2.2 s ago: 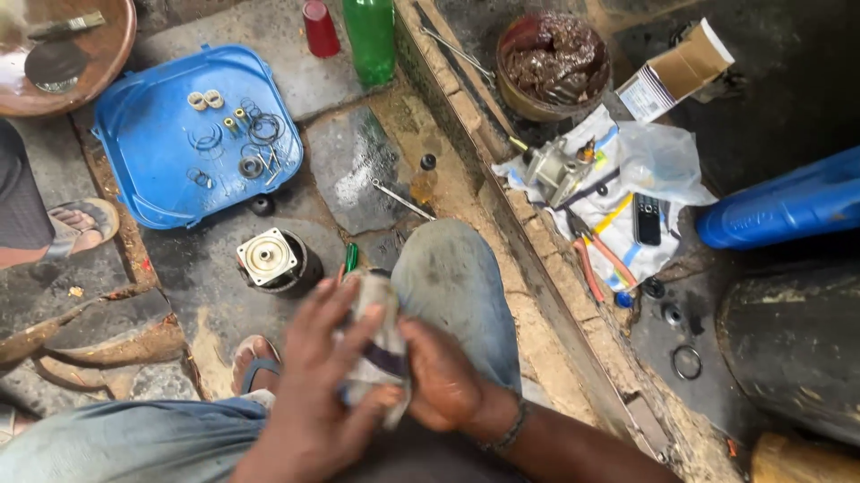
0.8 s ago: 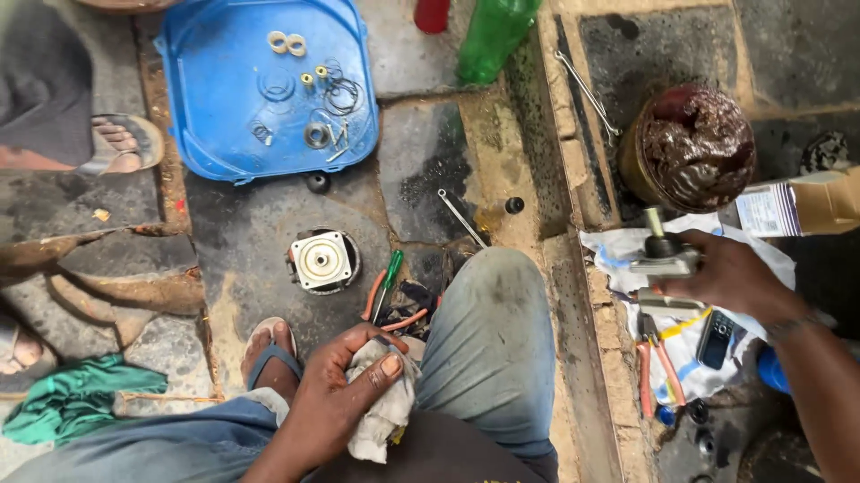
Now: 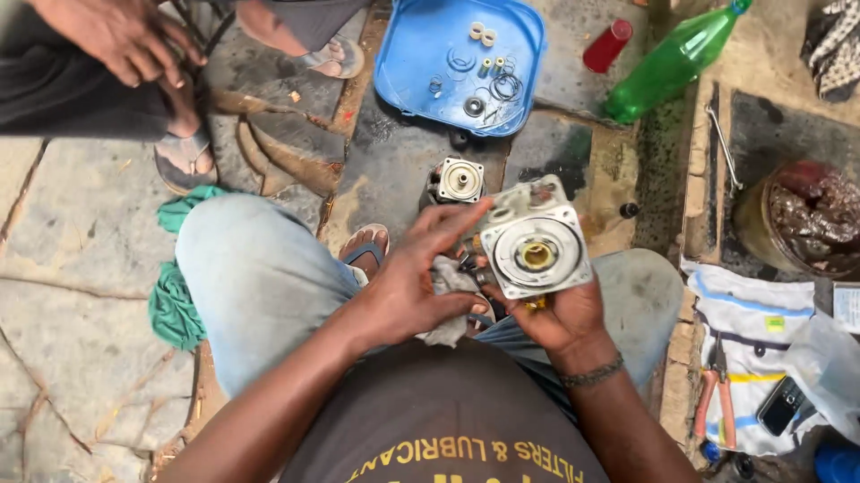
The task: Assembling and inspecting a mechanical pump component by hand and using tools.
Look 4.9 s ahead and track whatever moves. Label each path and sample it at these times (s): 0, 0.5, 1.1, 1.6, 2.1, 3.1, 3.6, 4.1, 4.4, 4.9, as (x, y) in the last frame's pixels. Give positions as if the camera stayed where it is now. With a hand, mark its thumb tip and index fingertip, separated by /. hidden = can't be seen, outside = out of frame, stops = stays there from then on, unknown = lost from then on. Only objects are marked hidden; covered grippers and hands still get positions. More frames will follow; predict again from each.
white striped rag: (450, 298) (428, 291) (430, 297) (432, 296) (435, 295) (394, 268) (377, 256) hidden hidden hidden
metal pump housing with shaft and black boot: (535, 247) (480, 248) (474, 243) (475, 240) (473, 240) (507, 239) (495, 146) (469, 149) (458, 144) (462, 149)
left hand: (482, 309)/(489, 198) (467, 298)/(451, 210) (464, 290)/(446, 208) (468, 292)/(449, 208) (467, 289)/(455, 209) (466, 308)/(462, 246) (444, 115)/(434, 103) (457, 145)/(451, 140) (452, 161)/(447, 155) (437, 156)/(433, 149)
right hand: (580, 229)/(524, 211) (519, 223)/(471, 213) (512, 218)/(472, 206) (516, 220)/(469, 211) (529, 216)/(478, 210) (557, 232)/(534, 205) (525, 151)/(521, 147) (527, 149)/(513, 146) (503, 151)/(511, 146) (491, 160)/(503, 138)

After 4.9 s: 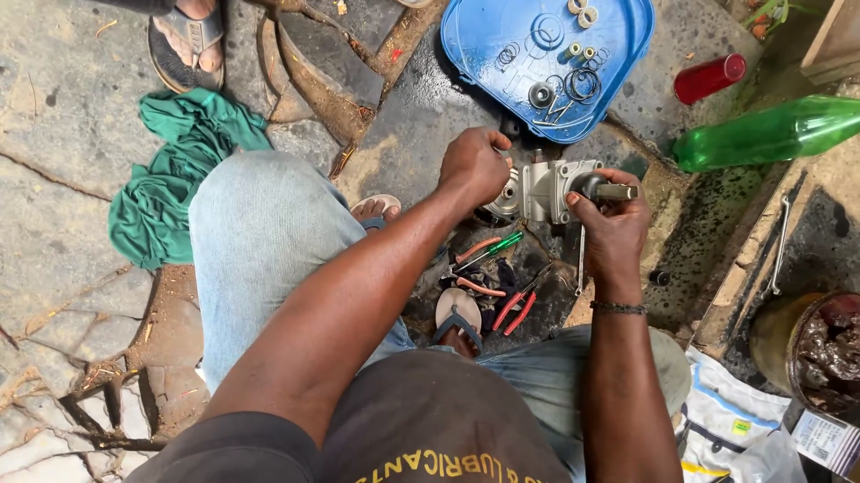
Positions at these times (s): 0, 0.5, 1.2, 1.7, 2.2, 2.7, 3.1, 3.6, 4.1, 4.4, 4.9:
metal pump housing with shaft and black boot: (562, 190) (517, 192) (548, 176) (539, 205) (544, 190) (531, 198) (528, 194) (526, 189) stops
left hand: (509, 163)/(505, 151) (483, 160)/(481, 145) (542, 193)/(543, 170) (535, 186)/(540, 154) (529, 147)/(528, 147) (527, 182)/(531, 172) (521, 176)/(526, 165) (518, 174)/(520, 158) (511, 181)/(517, 157) (503, 182)/(512, 159) (501, 184)/(508, 159)
right hand: (572, 197)/(596, 179) (526, 219)/(532, 185) (556, 169)/(558, 164) (523, 211)/(536, 185) (563, 169)/(559, 180) (543, 180)/(538, 186) (534, 177)/(533, 183) (527, 180)/(528, 186) (524, 186)/(539, 185) (516, 197)/(541, 174) (518, 221)/(541, 174)

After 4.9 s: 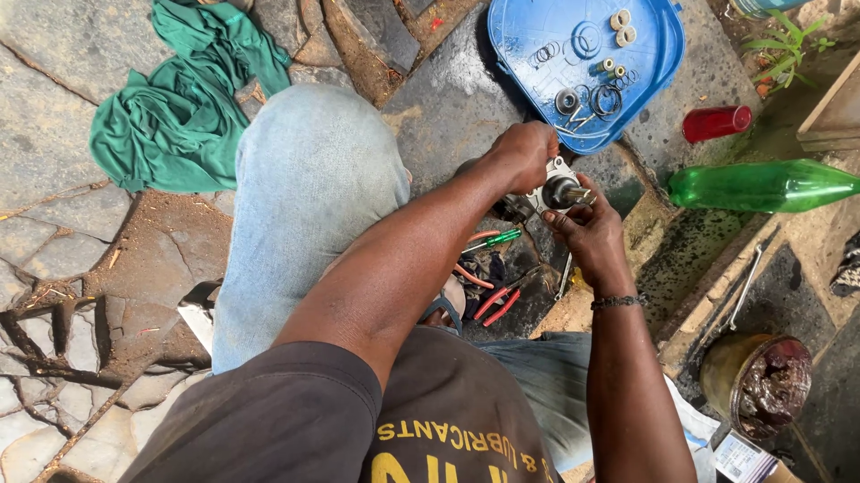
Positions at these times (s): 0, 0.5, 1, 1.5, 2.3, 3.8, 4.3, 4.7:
metal pump housing with shaft and black boot: (556, 189) (551, 189) (547, 183) (542, 193) (518, 206) (596, 140) (564, 170) (555, 174)
square metal pump body with round port: (512, 207) (512, 207) (508, 199) (507, 198) hidden (562, 201) (554, 211) (548, 202)
left hand: (537, 178)/(549, 156) (531, 182)/(541, 155) (531, 185)/(533, 148) (488, 173)/(499, 147) (499, 220)/(525, 181) (561, 248)/(578, 152) (565, 196)/(539, 157) (556, 175)/(531, 174)
right hand: (548, 219)/(579, 178) (545, 218)/(581, 168) (543, 215)/(582, 161) (509, 238)/(537, 203) (491, 230)/(522, 198) (601, 204)/(572, 181) (592, 204)/(560, 192) (593, 189)/(556, 183)

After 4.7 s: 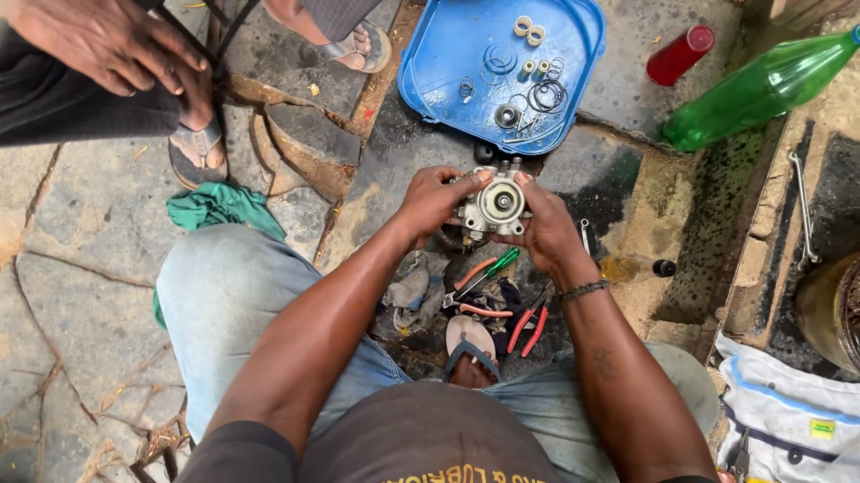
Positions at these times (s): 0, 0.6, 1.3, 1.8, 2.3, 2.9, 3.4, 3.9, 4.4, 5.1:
square metal pump body with round port: (497, 204) (485, 207) (488, 211) (484, 214) (487, 208) (497, 207) (503, 206) (510, 209) (531, 200) (522, 176)
left hand: (482, 180)/(475, 185) (472, 186)/(467, 197) (471, 198)/(460, 204) (473, 198)/(446, 201) (471, 193)/(462, 201) (467, 187)/(458, 191) (463, 184)/(462, 191) (466, 194)/(458, 181) (480, 238)/(488, 171) (489, 224)/(488, 171)
right hand: (523, 175)/(497, 183) (505, 187)/(489, 199) (503, 194)/(486, 208) (499, 199)/(484, 217) (502, 208)/(490, 220) (507, 219)/(497, 211) (501, 234)/(497, 215) (492, 249)/(510, 217) (490, 242)/(522, 188) (487, 230)/(504, 203)

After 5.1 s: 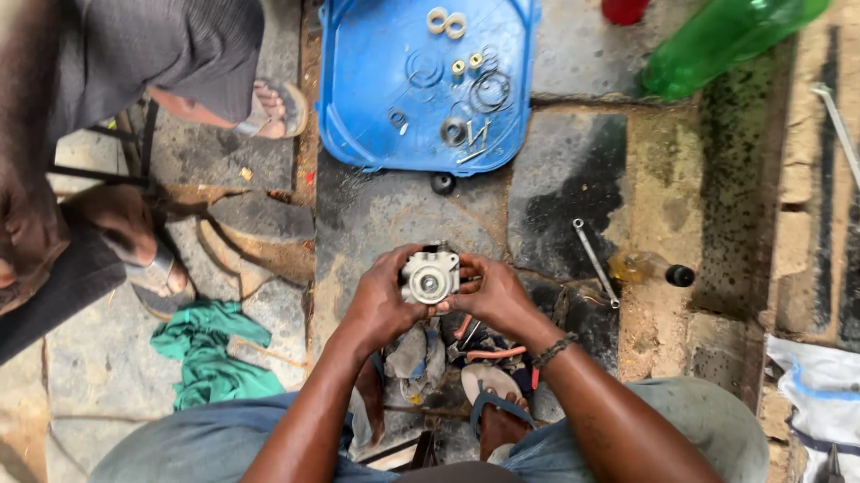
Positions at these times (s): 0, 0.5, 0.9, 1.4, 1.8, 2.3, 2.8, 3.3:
white striped rag: (414, 362) (414, 362) (414, 362) (429, 362) (421, 399) outside outside outside
square metal pump body with round port: (430, 278) (426, 285) (418, 315) (405, 317) stops
left hand: (437, 310)/(416, 247) (440, 312)/(416, 248) (400, 304)/(370, 263) (419, 378)/(421, 365) (418, 380)/(421, 383) outside outside outside
right hand: (441, 312)/(455, 261) (443, 305)/(452, 254) (447, 324)/(460, 268) (465, 339)/(476, 297) (485, 351)/(481, 316) outside/(452, 467) outside outside

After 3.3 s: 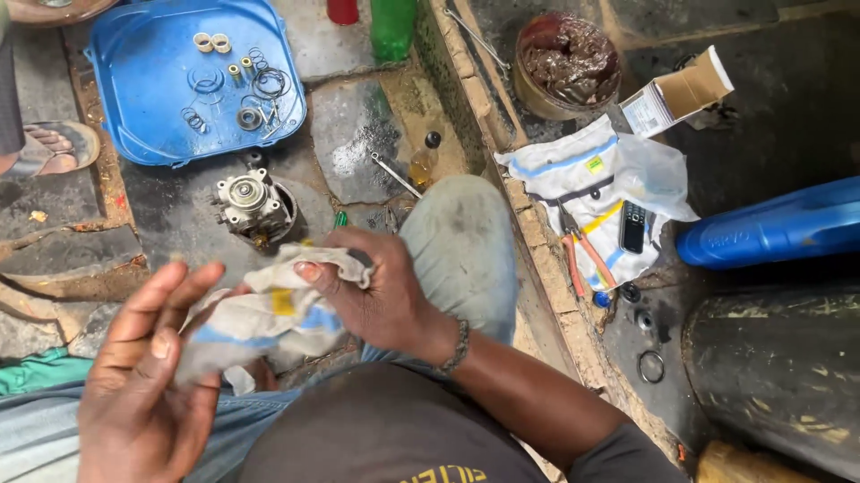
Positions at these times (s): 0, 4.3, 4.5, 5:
white striped rag: (269, 311) hidden hidden outside
bunch of long steel bolts: (270, 121) (286, 136) (279, 118) (193, 117)
left hand: (213, 338)/(207, 284) (174, 253)/(167, 254) (144, 231)/(138, 232) outside
right hand: (304, 275)/(301, 257) (301, 137)/(296, 137) (294, 127)/(294, 121) (212, 102)/(207, 107)

